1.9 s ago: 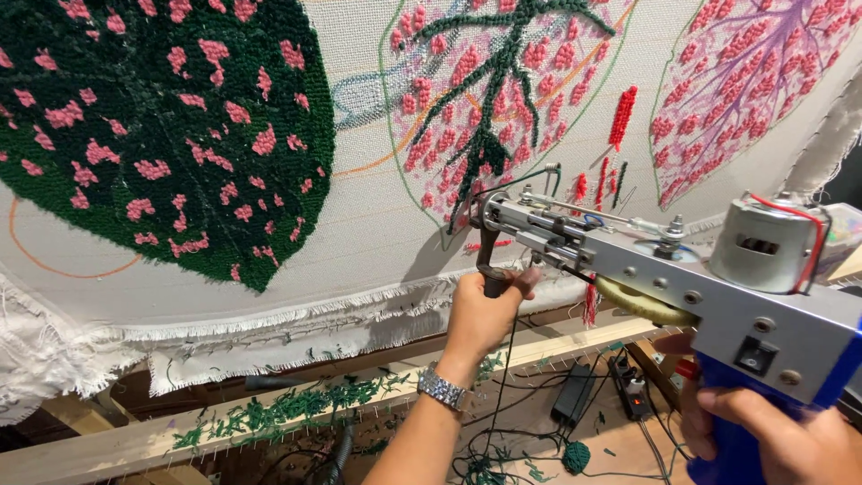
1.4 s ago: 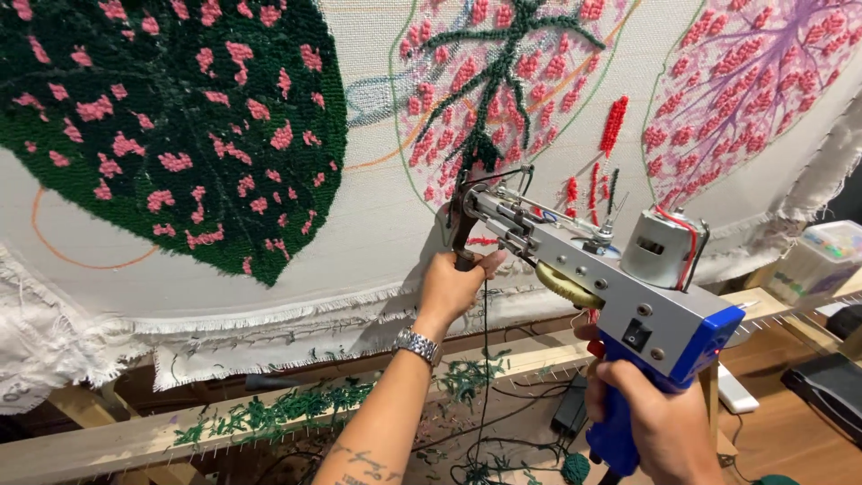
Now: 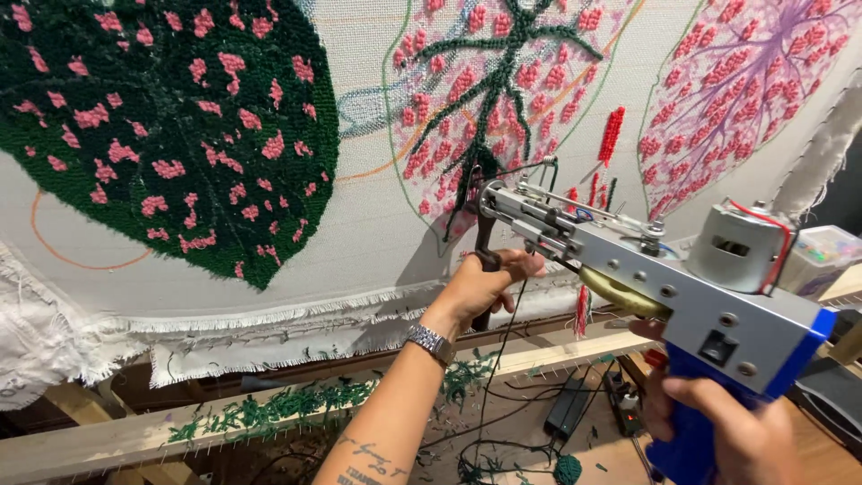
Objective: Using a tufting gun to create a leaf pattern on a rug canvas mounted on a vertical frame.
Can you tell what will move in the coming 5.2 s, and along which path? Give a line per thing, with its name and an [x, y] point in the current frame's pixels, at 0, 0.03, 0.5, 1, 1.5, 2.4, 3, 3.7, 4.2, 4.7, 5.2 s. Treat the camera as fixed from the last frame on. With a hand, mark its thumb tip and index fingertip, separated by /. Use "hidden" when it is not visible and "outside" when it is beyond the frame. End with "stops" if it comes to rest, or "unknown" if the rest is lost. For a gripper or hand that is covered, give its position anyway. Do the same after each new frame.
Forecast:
tufting gun with blue grip: [653, 279] [662, 280] [716, 282] [718, 280] [736, 279] [680, 290] [657, 290] [616, 274] [606, 273] [609, 273] [631, 275]
left hand: [511, 272]/[526, 252] [517, 273]/[531, 255] [571, 274]/[570, 283] [536, 262]/[520, 265] [469, 181]/[464, 178] [542, 289]/[539, 278] [549, 289]/[548, 289] [502, 271]/[500, 273] [476, 257]/[460, 278] [479, 250]/[463, 273] [505, 257]/[503, 269]
right hand: [678, 384]/[657, 357] [688, 387]/[668, 354] [761, 417]/[736, 372] [766, 415]/[740, 367] [773, 419]/[729, 353] [718, 412]/[688, 354] [688, 399]/[663, 349] [632, 365]/[621, 348] [613, 356]/[602, 337] [609, 357]/[602, 321] [659, 360]/[655, 333]

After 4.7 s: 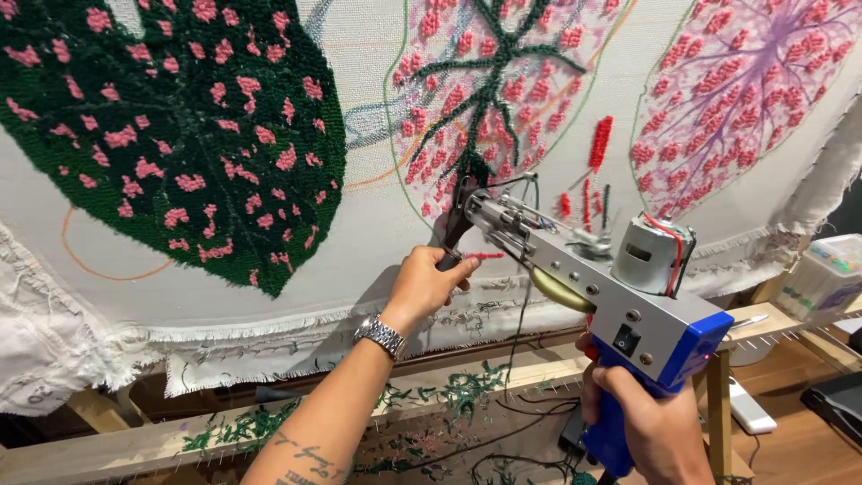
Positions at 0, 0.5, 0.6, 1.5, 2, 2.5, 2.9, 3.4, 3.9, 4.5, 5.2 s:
tufting gun with blue grip: [602, 286] [628, 288] [635, 291] [613, 268] [742, 300] [761, 284] [774, 273] [796, 265] [818, 268] [781, 295] [798, 301]
left hand: [477, 262]/[462, 285] [504, 269]/[503, 282] [506, 269]/[513, 275] [499, 253]/[494, 275] [588, 298]/[604, 293] [603, 281]/[609, 283] [572, 254]/[551, 248] [478, 191]/[473, 191] [476, 199]/[470, 164] [611, 288]/[639, 273] [587, 334]/[641, 316]
right hand: [601, 369]/[595, 333] [658, 374]/[655, 347] [685, 383]/[695, 351] [672, 344]/[665, 308] [836, 422]/[832, 408] [802, 414]/[769, 363] [827, 405]/[771, 351] [846, 403]/[791, 364] [856, 404]/[793, 347] [857, 412]/[785, 355] [851, 404]/[778, 358]

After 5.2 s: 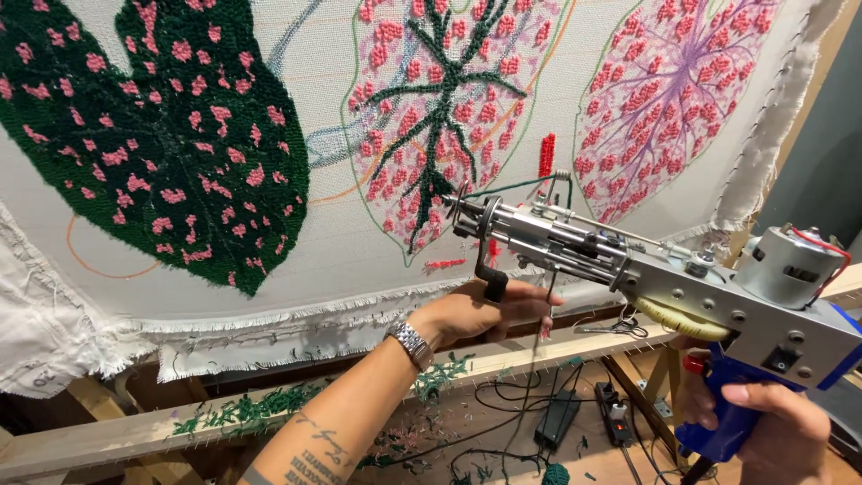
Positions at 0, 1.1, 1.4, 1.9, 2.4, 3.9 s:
tufting gun with blue grip: [687, 296] [688, 301] [692, 311] [664, 320] [647, 317] [420, 164]
left hand: [509, 330]/[553, 313] [542, 324]/[561, 324] [519, 342]/[551, 328] [525, 338]/[537, 333] [515, 329]/[527, 333] [293, 258]/[320, 257]
right hand: [737, 389]/[689, 351] [746, 393]/[696, 351] [748, 411]/[687, 369] [731, 422]/[674, 383] [706, 403]/[665, 376] [594, 464]/[613, 477]

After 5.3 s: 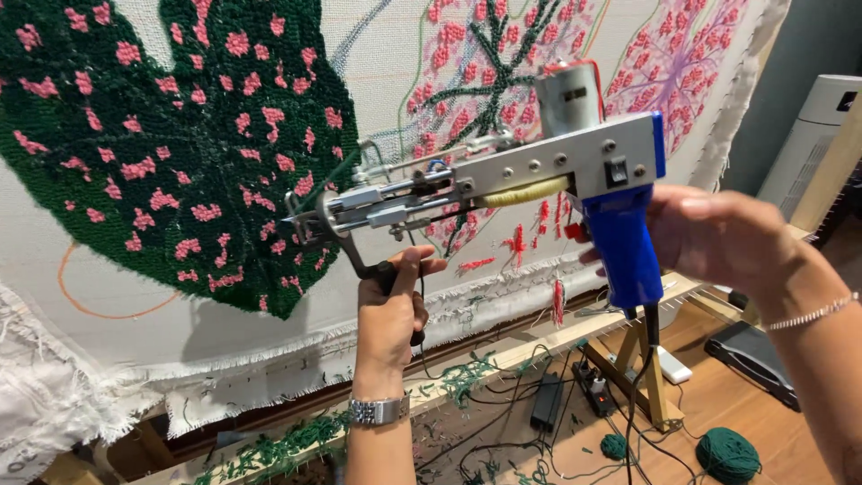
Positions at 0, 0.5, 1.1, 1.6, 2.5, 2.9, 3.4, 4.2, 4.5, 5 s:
tufting gun with blue grip: [528, 168] [673, 254] [735, 255] [757, 238] [661, 285] [652, 282] [646, 282] [649, 283] [634, 285] [629, 287]
left hand: [409, 252]/[430, 251] [532, 280]/[538, 276] [528, 299]/[556, 302] [606, 392]/[620, 394] [545, 285]/[538, 290] [543, 284]/[541, 285] [537, 285]/[539, 289] [533, 285]/[538, 286] [524, 278]/[527, 291] [524, 283]/[527, 299]
right hand: [682, 207]/[592, 212] [701, 308]/[681, 317] [770, 326]/[735, 316] [797, 318]/[755, 316] [681, 336]/[674, 338] [669, 334]/[669, 340] [663, 338]/[663, 340] [666, 338]/[667, 342] [652, 340]/[650, 339] [647, 342]/[646, 341]

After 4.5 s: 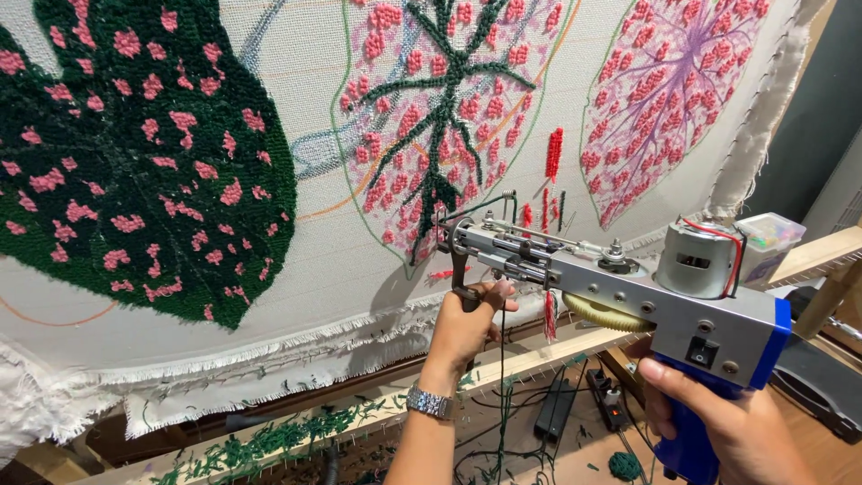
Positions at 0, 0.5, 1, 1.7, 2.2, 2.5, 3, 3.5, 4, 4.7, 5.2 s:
tufting gun with blue grip: [636, 296] [629, 299] [591, 294] [654, 305] [633, 304] [632, 304] [586, 300] [526, 320] [527, 322] [532, 318] [535, 313]
left hand: [504, 282]/[512, 296] [503, 289]/[511, 306] [483, 279]/[489, 293] [527, 304]/[518, 311] [508, 294]/[504, 309] [506, 294]/[500, 308] [485, 289]/[476, 299] [422, 279]/[388, 289] [407, 266]/[377, 264] [419, 269]/[398, 282] [423, 264]/[399, 275]
right hand: [649, 367]/[652, 363] [643, 368]/[647, 365] [595, 365]/[607, 367] [687, 387]/[695, 378] [653, 381]/[663, 366] [653, 381]/[660, 366] [590, 382]/[603, 369] [523, 385]/[550, 345] [502, 388]/[505, 379] [530, 392]/[542, 357] [526, 383]/[531, 365]

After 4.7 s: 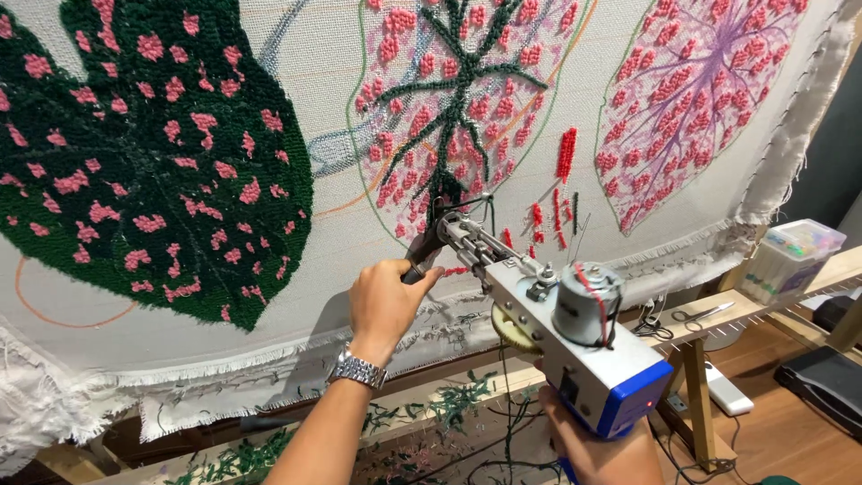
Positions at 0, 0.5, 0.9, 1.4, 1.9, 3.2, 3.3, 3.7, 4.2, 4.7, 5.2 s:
tufting gun with blue grip: [555, 323] [559, 318] [578, 309] [574, 303] [638, 294] [743, 258] [742, 261] [714, 286] [706, 302] [724, 308] [729, 309]
left hand: [441, 271]/[420, 284] [444, 266]/[420, 277] [448, 273]/[425, 284] [448, 263]/[425, 277] [498, 296]/[494, 281] [452, 235]/[443, 224] [444, 231]/[441, 225] [440, 247]/[440, 267] [534, 317]/[550, 297] [566, 335]/[580, 334] [579, 331]/[585, 332]
right hand: [552, 399]/[565, 364] [548, 390]/[553, 372] [570, 390]/[570, 366] [567, 378]/[566, 362] [656, 391]/[648, 357] [792, 396]/[753, 354] [788, 396]/[750, 354] [754, 396]/[726, 369] [753, 410]/[721, 381] [778, 418]/[724, 381] [784, 421]/[730, 387]

